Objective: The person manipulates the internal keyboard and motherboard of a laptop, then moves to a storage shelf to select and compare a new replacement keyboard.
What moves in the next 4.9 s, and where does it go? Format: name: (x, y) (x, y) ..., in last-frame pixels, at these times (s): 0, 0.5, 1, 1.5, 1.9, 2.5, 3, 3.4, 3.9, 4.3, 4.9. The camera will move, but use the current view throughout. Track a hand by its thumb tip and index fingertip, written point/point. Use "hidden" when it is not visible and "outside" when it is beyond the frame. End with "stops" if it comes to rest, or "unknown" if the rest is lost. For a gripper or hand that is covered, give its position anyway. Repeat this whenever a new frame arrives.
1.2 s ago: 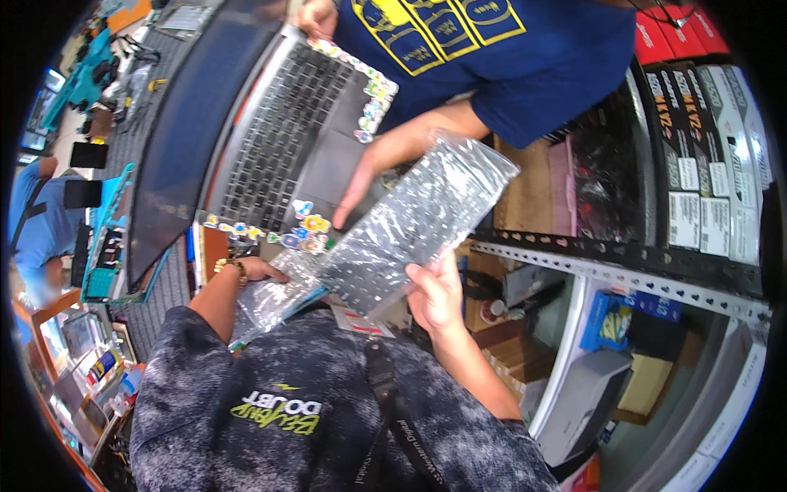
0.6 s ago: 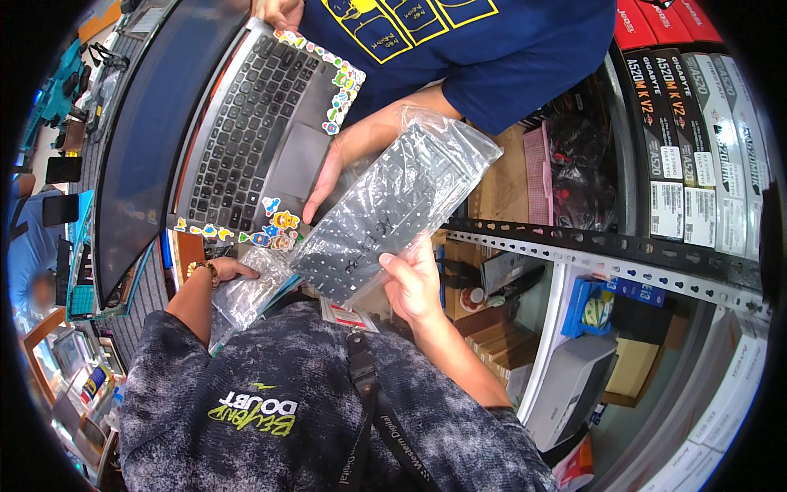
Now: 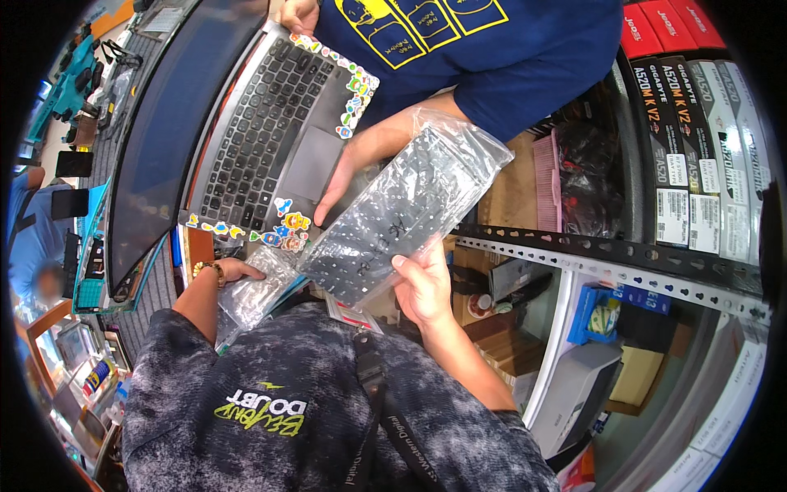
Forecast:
black keyboard in clear plastic bag: (400, 212) (396, 212) (395, 212) (401, 209) (400, 208) (384, 219) (395, 222) (410, 221) (405, 241) (410, 275) (430, 339)
bundle of plastic-wrapped keyboards: (261, 288) (262, 286) (256, 289) (259, 285) (257, 287) (259, 284) (265, 281) (265, 280) (269, 283) (313, 273) (412, 313)
left hand: (265, 277)/(263, 279) (264, 279)/(260, 282) (263, 279)/(256, 282) (261, 279)/(256, 281) (263, 279)/(256, 282) (262, 279)/(255, 281) (262, 279)/(257, 281) (261, 278)/(258, 280) (269, 278)/(261, 281) (306, 272)/(306, 269) (412, 312)/(406, 300)
right hand: (396, 261)/(415, 208) (396, 260)/(413, 209) (392, 262)/(411, 210) (391, 263)/(410, 212) (392, 265)/(411, 212) (402, 253)/(405, 198) (437, 202)/(410, 193) (446, 195)/(422, 191) (441, 225)/(426, 217) (423, 284)/(424, 273) (435, 340)/(436, 333)

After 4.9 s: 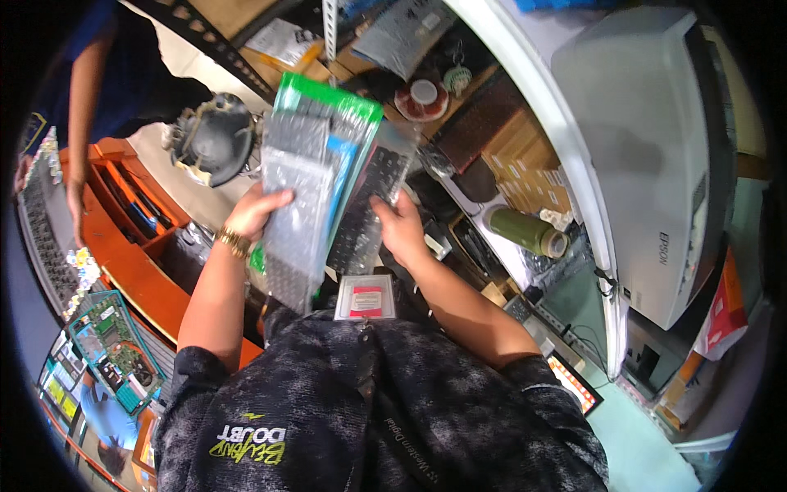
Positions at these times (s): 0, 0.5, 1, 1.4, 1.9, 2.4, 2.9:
black keyboard in clear plastic bag: (369, 203) (401, 175) (369, 182) hidden hidden hidden hidden
bundle of plastic-wrapped keyboards: (307, 191) (354, 186) (336, 196) (335, 195) (340, 195) (353, 194) (353, 199)
keyboard in reddish plastic sleeve: (477, 123) (477, 123) (479, 126) (458, 150) (462, 148) (424, 199) (395, 195)
left hand: (289, 194)/(298, 181) (339, 172)/(352, 178) (317, 181)/(333, 184) (320, 183)/(335, 186) (325, 184)/(340, 188) (339, 185)/(355, 190) (338, 189)/(353, 192)
right hand: (375, 198)/(375, 187) (421, 171)/(400, 180) (467, 153)/(469, 163) (446, 181)/(441, 185) (461, 158)/(464, 157) (407, 242)/(410, 235) (431, 203)/(432, 199)

